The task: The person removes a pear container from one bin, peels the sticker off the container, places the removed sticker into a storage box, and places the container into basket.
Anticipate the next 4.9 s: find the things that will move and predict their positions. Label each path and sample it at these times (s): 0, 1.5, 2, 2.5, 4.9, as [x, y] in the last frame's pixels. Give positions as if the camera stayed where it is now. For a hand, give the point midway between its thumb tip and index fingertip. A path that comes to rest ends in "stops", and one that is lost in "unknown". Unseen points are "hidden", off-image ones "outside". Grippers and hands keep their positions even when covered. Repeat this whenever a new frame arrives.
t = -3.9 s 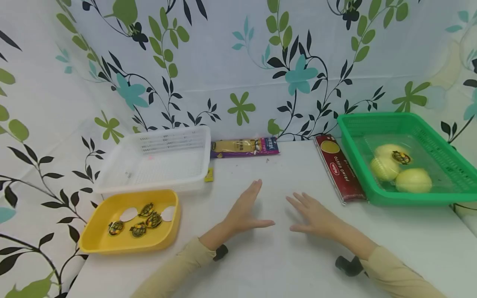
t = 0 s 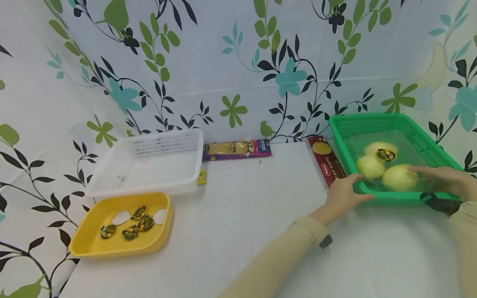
clear plastic container of pears: [388, 164] [386, 158] [389, 157] hidden [314, 193]
oval fruit label sticker with white back: [385, 154] [383, 145] [386, 145] hidden [316, 181]
left hand: [364, 186] [365, 188] [364, 190] [365, 190] [272, 180]
right hand: [408, 167] [410, 165] [419, 159] unknown

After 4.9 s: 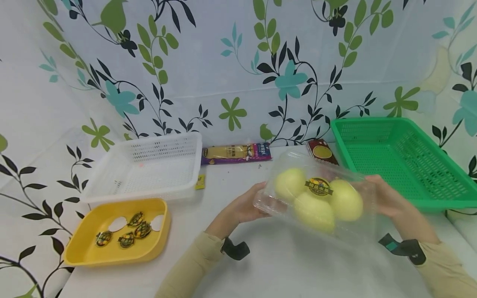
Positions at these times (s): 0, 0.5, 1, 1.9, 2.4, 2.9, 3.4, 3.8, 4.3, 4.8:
clear plastic container of pears: [317, 199] [285, 200] [265, 200] [258, 210] [260, 213] stops
oval fruit label sticker with white back: [319, 186] [285, 190] [265, 192] [258, 201] [260, 203] stops
left hand: [273, 184] [244, 196] [227, 204] [220, 222] [222, 227] [221, 226] [218, 226] [217, 239] stops

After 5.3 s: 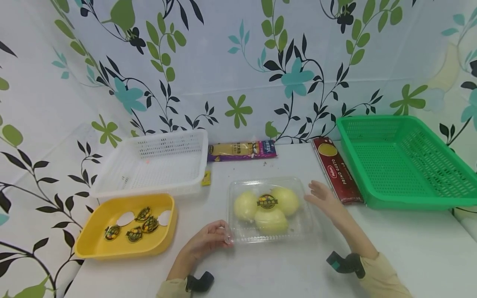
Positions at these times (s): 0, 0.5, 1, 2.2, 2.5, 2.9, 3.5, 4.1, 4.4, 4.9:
right hand: [303, 187] [278, 179] [263, 197] [255, 206] [259, 202] [257, 204] [261, 203] [269, 196] [272, 196] [277, 196]

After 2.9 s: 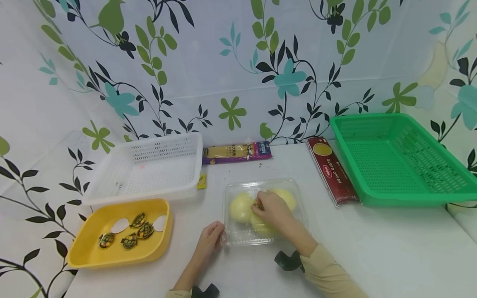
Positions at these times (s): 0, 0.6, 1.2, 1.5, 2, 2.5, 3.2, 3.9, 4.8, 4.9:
oval fruit label sticker with white back: [258, 204] [259, 203] [266, 202] [268, 202] [271, 200] [274, 199] [277, 197] [270, 193] [214, 192] [210, 191]
left hand: [221, 228] [221, 228] [222, 229] [221, 229] [221, 229] [221, 229] [221, 229] [222, 228] [213, 224] [207, 224]
right hand: [252, 207] [256, 205] [264, 198] [268, 198] [272, 198] [278, 196] [283, 191] [276, 189] [223, 187] [217, 186]

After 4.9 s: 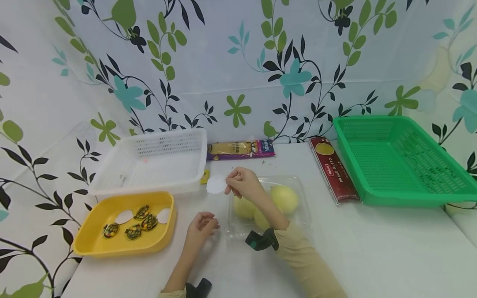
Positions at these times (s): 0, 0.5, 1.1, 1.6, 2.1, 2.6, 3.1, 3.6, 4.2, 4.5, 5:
oval fruit label sticker with white back: [216, 185] [187, 194] [160, 200] [149, 213] [150, 217] [162, 218] [163, 216] stops
left hand: [211, 217] [144, 228] [104, 242] [101, 247] [102, 247] [102, 247] [102, 245] [109, 230] [164, 198] [186, 195] [204, 200]
right hand: [224, 181] [194, 189] [167, 198] [157, 213] [157, 220] [156, 217] [165, 203] [173, 200] [235, 179] [284, 173] [310, 186]

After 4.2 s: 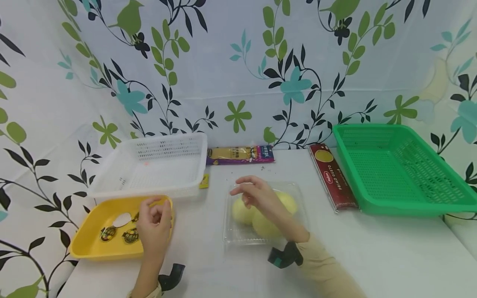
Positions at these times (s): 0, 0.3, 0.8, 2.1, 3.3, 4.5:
clear plastic container of pears: [265, 214] [265, 214] [265, 214] [265, 214] [260, 211] [211, 174]
left hand: [163, 201] [185, 198] [203, 204] [222, 218] [218, 221] [166, 185]
right hand: [234, 184] [282, 178] [309, 192] [302, 212] [294, 219] [243, 182]

